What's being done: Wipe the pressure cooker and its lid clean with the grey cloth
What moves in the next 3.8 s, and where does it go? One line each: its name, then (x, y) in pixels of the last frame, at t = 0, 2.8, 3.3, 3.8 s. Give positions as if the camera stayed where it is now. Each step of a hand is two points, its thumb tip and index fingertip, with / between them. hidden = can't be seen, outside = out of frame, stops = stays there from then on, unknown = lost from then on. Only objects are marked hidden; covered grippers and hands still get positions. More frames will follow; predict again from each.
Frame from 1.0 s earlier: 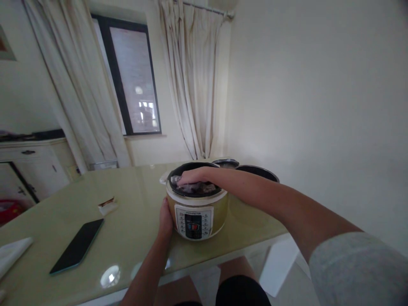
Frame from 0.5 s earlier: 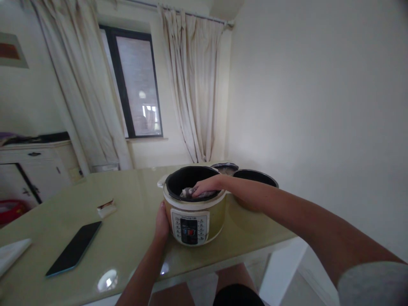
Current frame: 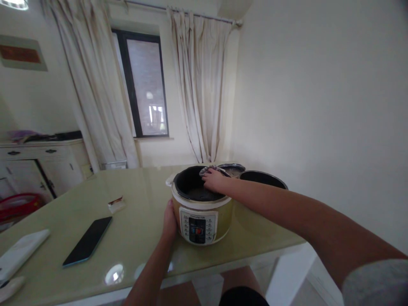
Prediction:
grey patterned cloth: (207, 173) (200, 182) (206, 186) (213, 190)
left hand: (172, 199)/(179, 198) (173, 199)/(180, 198) (164, 204)/(161, 201) (207, 190)/(205, 187)
right hand: (208, 186)/(208, 192) (200, 180)/(198, 183) unknown

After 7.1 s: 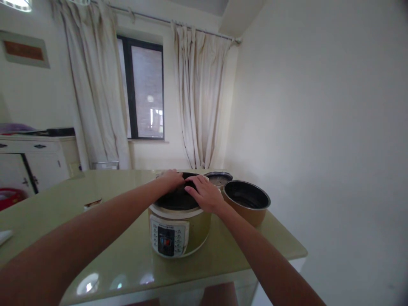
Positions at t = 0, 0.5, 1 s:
left hand: (177, 187)/(182, 185) (195, 197)/(198, 195) (183, 184)/(187, 185)

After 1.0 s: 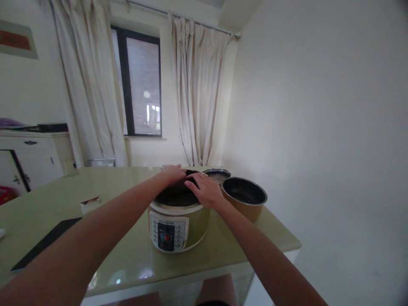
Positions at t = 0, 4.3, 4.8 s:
left hand: (182, 181)/(187, 182) (168, 168)/(169, 173) (168, 167)/(169, 174)

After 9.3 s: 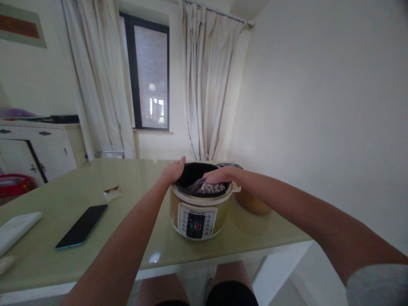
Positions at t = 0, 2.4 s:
right hand: (203, 190)/(201, 194) (186, 188)/(186, 193)

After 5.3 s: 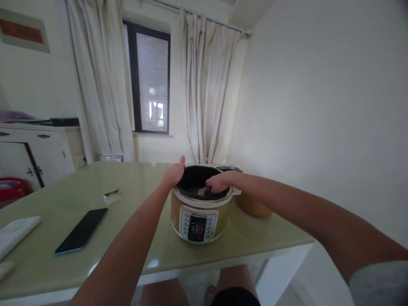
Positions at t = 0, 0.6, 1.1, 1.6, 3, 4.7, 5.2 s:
grey patterned cloth: (208, 191) (200, 186) (194, 186) (207, 191) (204, 185) (210, 193) (197, 180)
left hand: (183, 156)/(186, 170) (182, 156)/(186, 170) (184, 155)/(188, 172) (184, 157)/(187, 171) (210, 183)/(214, 181) (221, 190)/(219, 191) (202, 177)/(204, 172)
right hand: (213, 192)/(211, 196) (209, 188)/(205, 186) (182, 185)/(180, 187) (205, 185)/(201, 181) (227, 189)/(220, 181) (228, 190)/(223, 184) (230, 190)/(225, 193)

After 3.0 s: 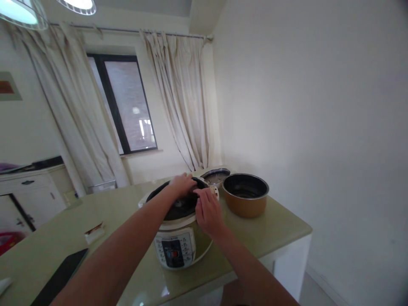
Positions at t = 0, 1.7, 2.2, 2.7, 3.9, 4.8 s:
grey patterned cloth: (185, 199) (185, 208) (177, 195) hidden (187, 208) (191, 211)
left hand: (191, 195)/(195, 192) (196, 203)/(196, 203) (181, 191)/(185, 185) unknown
right hand: (199, 201)/(192, 193) (200, 202)/(194, 196) (202, 202)/(199, 205) stops

